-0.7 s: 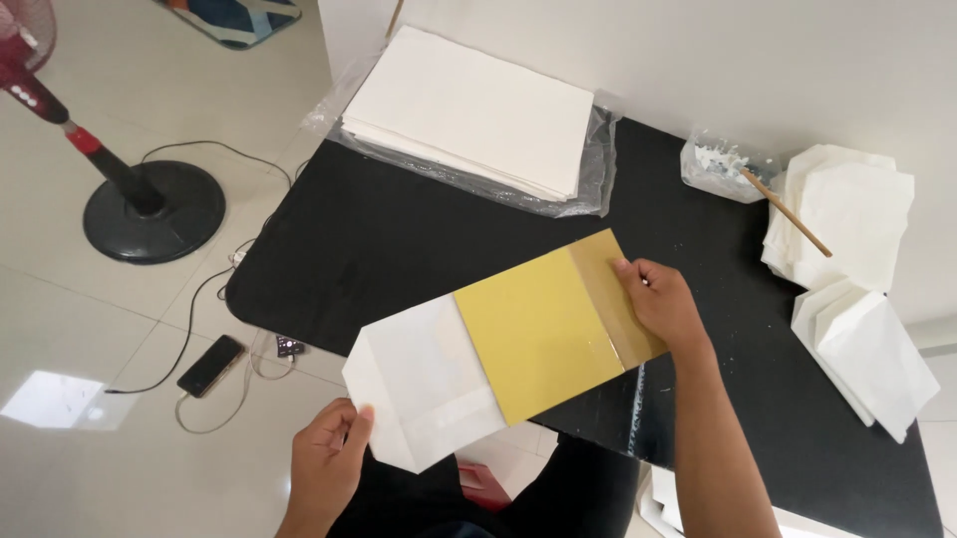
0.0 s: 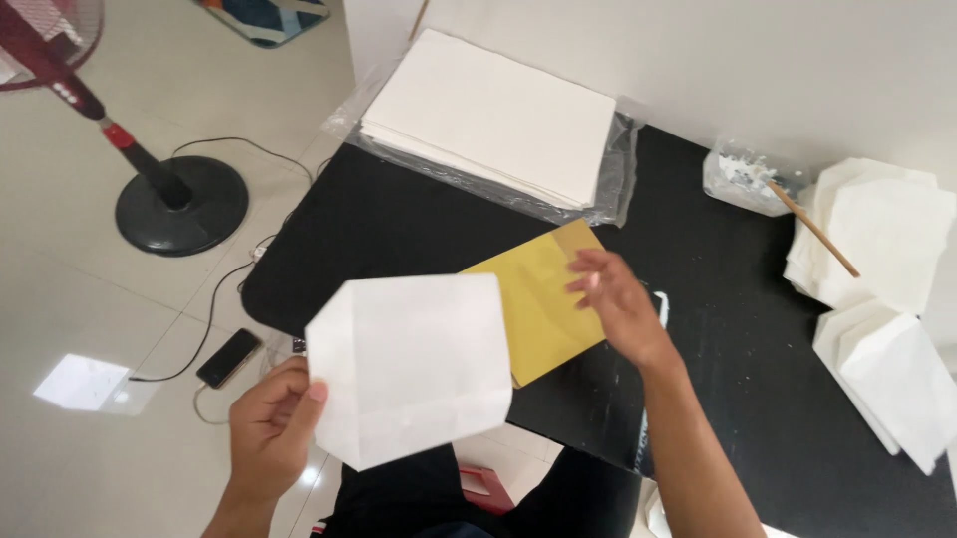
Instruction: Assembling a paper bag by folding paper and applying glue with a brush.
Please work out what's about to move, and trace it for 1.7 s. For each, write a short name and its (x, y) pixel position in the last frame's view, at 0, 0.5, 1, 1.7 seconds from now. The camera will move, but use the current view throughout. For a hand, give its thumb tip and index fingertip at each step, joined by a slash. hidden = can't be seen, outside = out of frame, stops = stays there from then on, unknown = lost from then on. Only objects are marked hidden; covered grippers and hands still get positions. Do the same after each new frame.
white folded paper bag: (411, 368) (701, 357) (909, 380) (865, 368)
yellow cardboard template: (531, 306) (511, 296) stops
left hand: (322, 386)/(328, 407) (561, 375)/(559, 326) (533, 391)/(520, 330) (524, 375)/(512, 331)
right hand: (590, 276)/(577, 256) (781, 375)/(786, 368) outside (899, 382)/(937, 403)

